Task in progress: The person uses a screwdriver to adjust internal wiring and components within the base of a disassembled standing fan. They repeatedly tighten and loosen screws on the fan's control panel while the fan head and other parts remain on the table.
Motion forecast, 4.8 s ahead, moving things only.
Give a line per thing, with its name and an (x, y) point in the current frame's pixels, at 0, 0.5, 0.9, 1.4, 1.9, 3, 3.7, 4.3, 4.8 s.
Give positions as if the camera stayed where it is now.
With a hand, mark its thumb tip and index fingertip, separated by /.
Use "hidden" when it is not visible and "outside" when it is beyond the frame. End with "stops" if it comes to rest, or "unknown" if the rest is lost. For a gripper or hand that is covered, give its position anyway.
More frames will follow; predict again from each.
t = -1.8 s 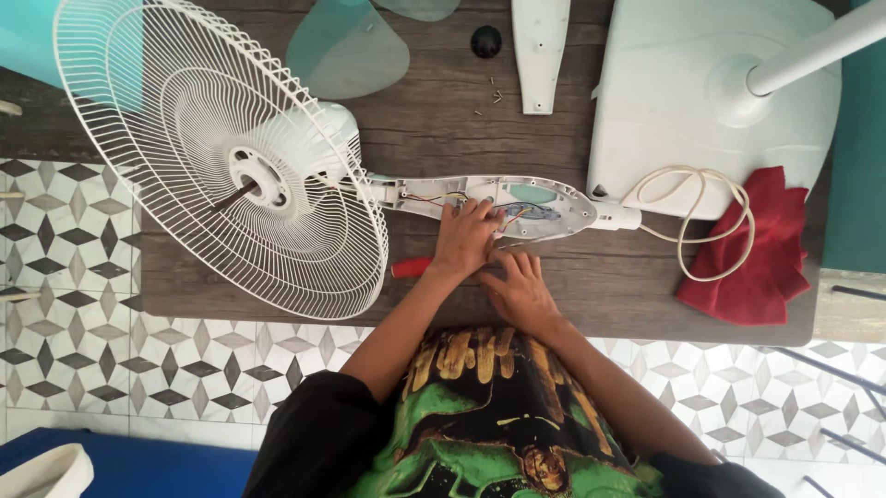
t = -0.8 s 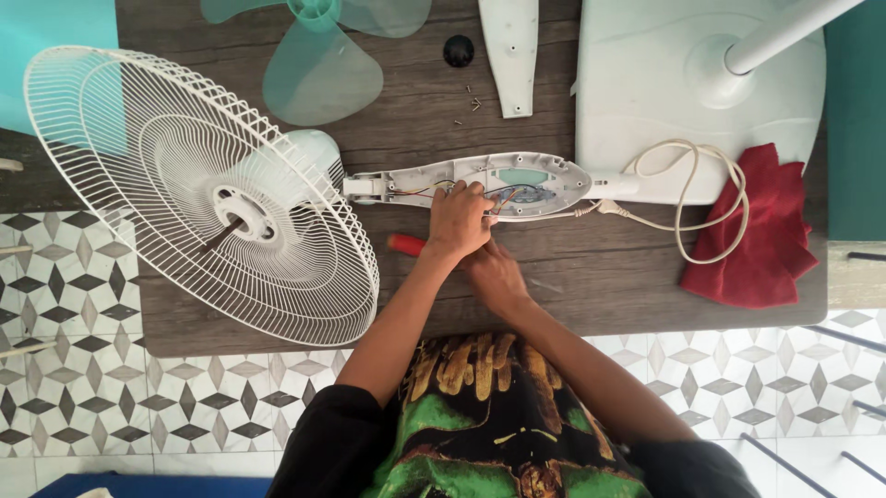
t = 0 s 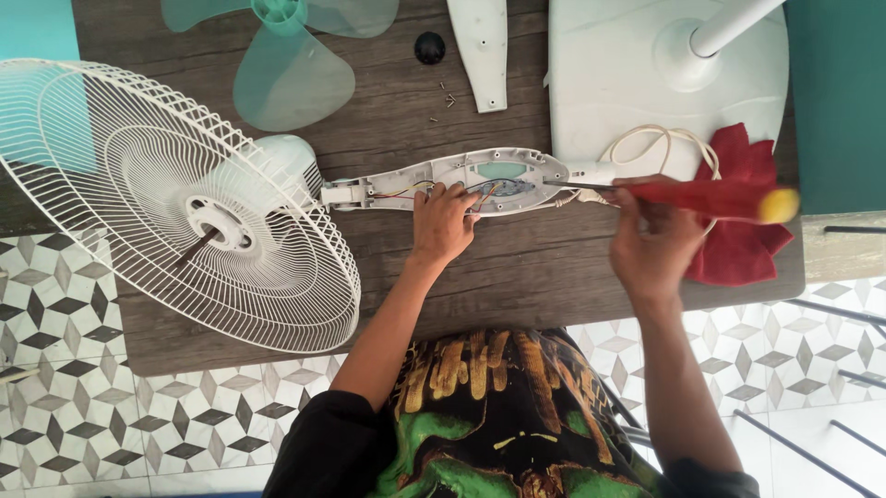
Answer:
red screwdriver with yellow cap: (671, 195) (649, 189) (640, 189) (631, 196) (632, 199) (613, 164) (620, 170) (616, 167) (643, 184)
right hand: (623, 191)/(635, 180) (605, 187)/(611, 182) (600, 190)/(600, 186) (590, 197)/(591, 189) (595, 197)/(599, 187) (573, 175)/(590, 177) (618, 173)/(676, 135) (603, 172)/(657, 138) (651, 189)/(715, 162)

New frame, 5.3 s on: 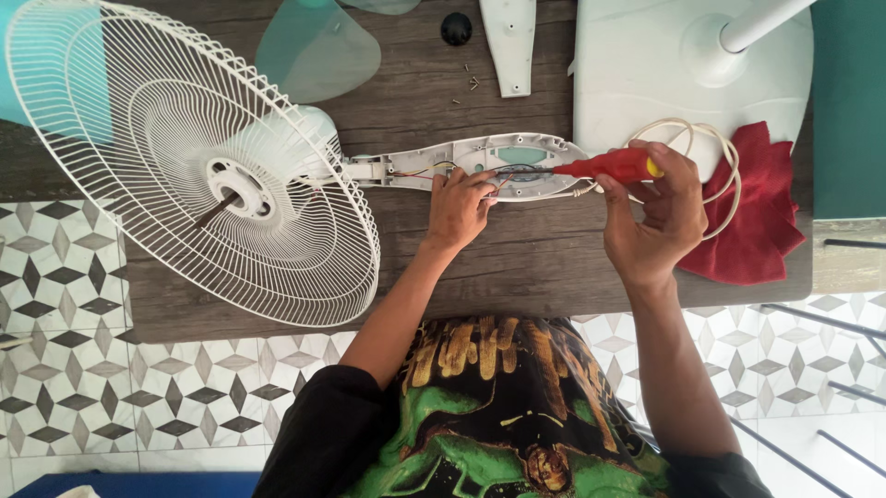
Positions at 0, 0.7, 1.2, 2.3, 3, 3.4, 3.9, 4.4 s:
red screwdriver with yellow cap: (599, 167) (598, 167) (596, 171) (526, 200) (563, 182) (559, 181) (545, 166) (528, 184)
left hand: (490, 201)/(492, 194) (488, 202)/(492, 194) (489, 201)/(492, 195) (489, 200)/(494, 196) (492, 204)/(499, 195) (491, 206)/(498, 198) (530, 217)/(504, 158) (555, 208)/(555, 151)
right hand: (604, 173)/(653, 145) (604, 174)/(650, 146) (598, 179)/(644, 149) (540, 235)/(533, 214) (573, 199)/(583, 175) (581, 218)/(588, 176) (546, 190)/(580, 131) (537, 209)/(556, 149)

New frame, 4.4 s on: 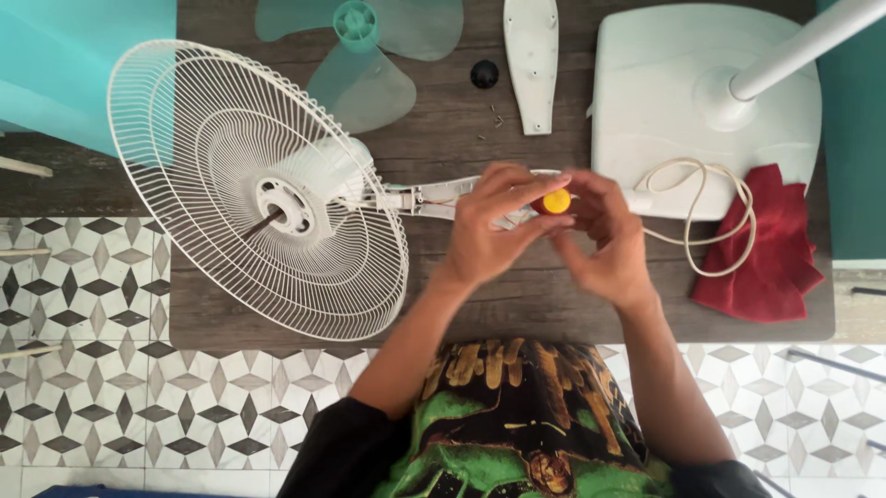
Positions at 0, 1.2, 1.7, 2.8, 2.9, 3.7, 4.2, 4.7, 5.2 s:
red screwdriver with yellow cap: (544, 203) (566, 223) (551, 224) (559, 222) (563, 221) (584, 229) (577, 224) (557, 215) (551, 218)
left hand: (570, 225)/(569, 173) (574, 250)/(590, 213) (576, 247)/(584, 211) (580, 254)/(598, 197) (580, 249)/(600, 211) (591, 258)/(613, 225) (578, 265)/(587, 238) (586, 241)/(578, 206) (559, 246)/(559, 227)
right hand: (553, 227)/(570, 172) (556, 234)/(552, 208) (550, 221)/(567, 203) (542, 240)/(542, 203) (540, 224)/(543, 198) (554, 233)/(554, 207) (555, 223)/(561, 197) (540, 236)/(560, 198) (536, 227)/(551, 205)

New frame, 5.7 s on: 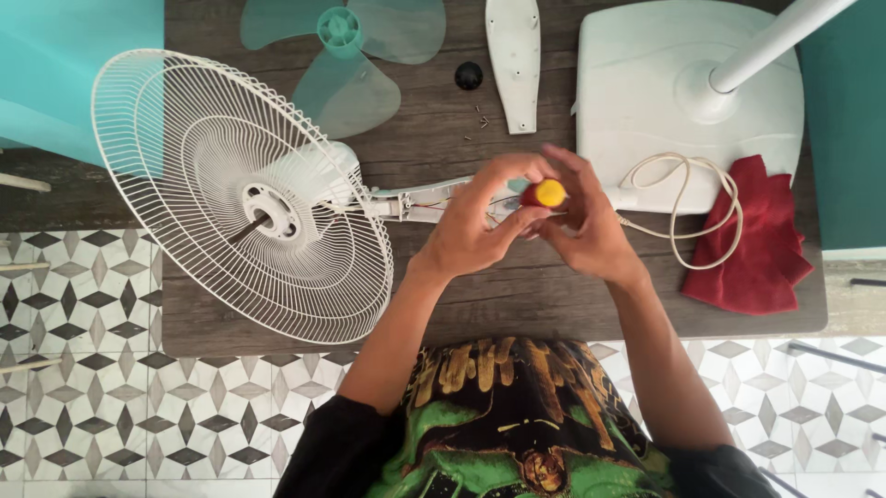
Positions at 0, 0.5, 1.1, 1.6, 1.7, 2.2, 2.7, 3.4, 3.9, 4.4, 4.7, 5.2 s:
red screwdriver with yellow cap: (536, 196) (667, 206) (666, 232) (663, 231) (658, 230) (647, 230) (617, 243) (597, 213) (623, 194) (599, 215) (588, 216) (582, 221)
left hand: (550, 214)/(544, 175) (537, 239)/(540, 200) (498, 229)/(512, 215) (493, 232)/(509, 221) (493, 231)/(509, 220) (492, 228)/(508, 220) (488, 233)/(506, 224) (491, 231)/(506, 225) (492, 227)/(509, 219) (506, 233)/(500, 218) stops
right hand: (535, 227)/(543, 165) (677, 176)/(731, 167) (666, 205)/(702, 217) (657, 202)/(693, 214) (654, 203)/(689, 217) (640, 206)/(677, 213) (606, 256)/(606, 236) (585, 198)/(613, 204) (603, 187)/(619, 187) (580, 210)/(588, 195) (571, 208)/(586, 193) (563, 214)/(578, 198)

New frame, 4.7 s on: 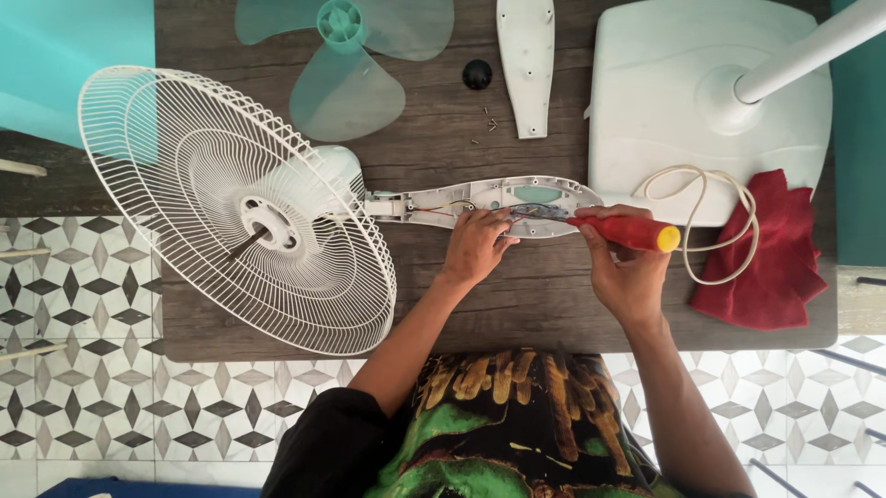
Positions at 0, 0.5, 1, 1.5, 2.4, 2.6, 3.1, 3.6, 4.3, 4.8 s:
red screwdriver with yellow cap: (599, 225) (593, 231) (593, 234) (560, 219) (588, 223) (694, 252) (605, 271) stops
white power cord: (699, 217) (699, 217) (699, 217) (699, 217) (699, 217) (699, 217) (699, 217) (756, 210) (674, 239) (701, 216)
left hand: (516, 241)/(509, 225) (516, 241)/(511, 225) (516, 240)/(511, 226) (518, 240)/(509, 228) (516, 243)/(508, 230) (518, 242)/(519, 218) (564, 256)/(572, 241) (572, 271)/(568, 241) (569, 246)/(548, 226) (497, 207)/(491, 194)
right hand: (586, 226)/(602, 211) (577, 232)/(594, 217) (579, 234)/(593, 218) (533, 213)/(565, 214) (568, 227)/(581, 220) (706, 246)/(712, 242) (631, 296)/(623, 288) (660, 199)/(635, 177) (685, 222)/(667, 213) (708, 171)/(704, 164)

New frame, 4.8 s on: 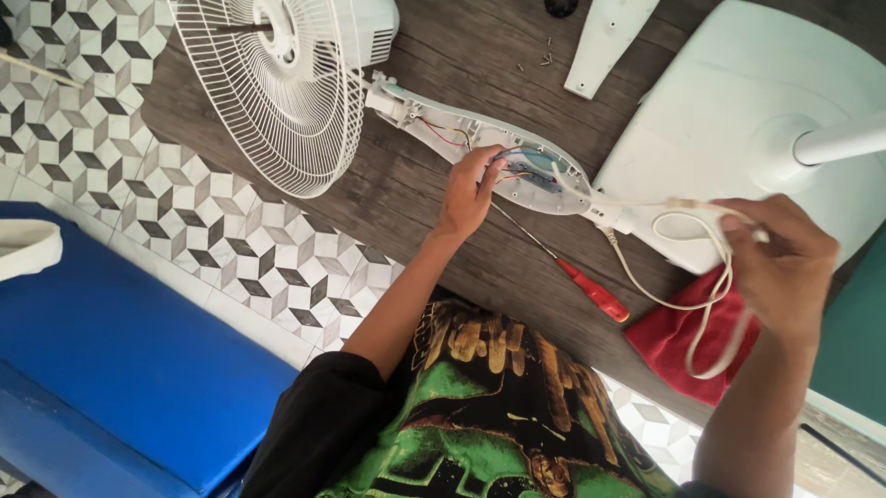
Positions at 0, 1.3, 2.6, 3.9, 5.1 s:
white power cord: (699, 256) (680, 247) (640, 239) (666, 263) (637, 281)
white fan head with grille and open neck housing: (332, 58) (332, 58) (332, 58) (322, 70) (329, 77)
left hand: (503, 163)/(503, 146) (526, 220)/(508, 198) (501, 199)/(513, 199) (531, 215)/(445, 176) (530, 214)/(453, 173)
right hand: (727, 216)/(726, 208) (644, 173)/(646, 163) (587, 159)/(580, 153) (544, 209)/(539, 202) (537, 217)/(534, 215)

